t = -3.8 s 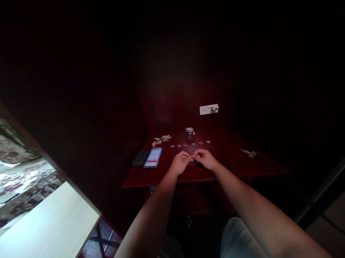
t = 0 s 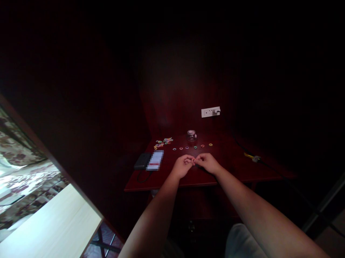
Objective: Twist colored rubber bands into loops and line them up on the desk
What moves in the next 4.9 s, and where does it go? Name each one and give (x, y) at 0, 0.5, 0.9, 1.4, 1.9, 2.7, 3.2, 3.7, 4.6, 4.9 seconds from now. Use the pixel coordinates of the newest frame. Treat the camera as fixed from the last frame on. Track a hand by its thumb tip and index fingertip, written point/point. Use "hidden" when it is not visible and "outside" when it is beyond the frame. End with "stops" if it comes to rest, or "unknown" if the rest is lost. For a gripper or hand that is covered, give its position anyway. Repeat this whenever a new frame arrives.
salmon-pink rubber band: (194, 161) (194, 161) (194, 159) (194, 160) (194, 160) (204, 144) (202, 145) (204, 144) (202, 146) (202, 146)
left hand: (194, 163)/(195, 159) (193, 161)/(193, 161) (193, 160)/(193, 161) (193, 160)/(193, 162) (193, 161)/(193, 162) (195, 164)/(194, 158) (195, 165)/(195, 159) (196, 168)/(195, 160) (162, 145)/(161, 146) (163, 147)/(161, 147)
right hand: (194, 161)/(196, 164) (195, 159)/(196, 163) (195, 159)/(194, 158) (195, 159)/(196, 161) (195, 159)/(196, 160) (204, 145)/(203, 145) (204, 144)/(202, 146) (205, 143)/(204, 145) (189, 156)/(196, 157) (190, 156)/(196, 158)

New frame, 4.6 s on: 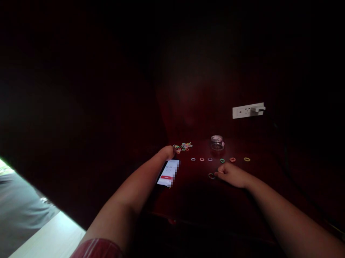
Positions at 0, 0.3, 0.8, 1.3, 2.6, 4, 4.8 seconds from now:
pink-purple rubber band: hidden hidden hidden (197, 153) (225, 179) stops
left hand: (178, 152)/(177, 153) (179, 154)/(177, 154) (178, 152)/(176, 151) (197, 150)/(198, 148) (227, 184)/(223, 177) (223, 180)/(221, 178) (225, 182)/(223, 180)
right hand: (214, 174)/(225, 178) (214, 175)/(224, 178) (214, 173)/(224, 177) (216, 173)/(224, 177) (227, 178)/(226, 180) stops

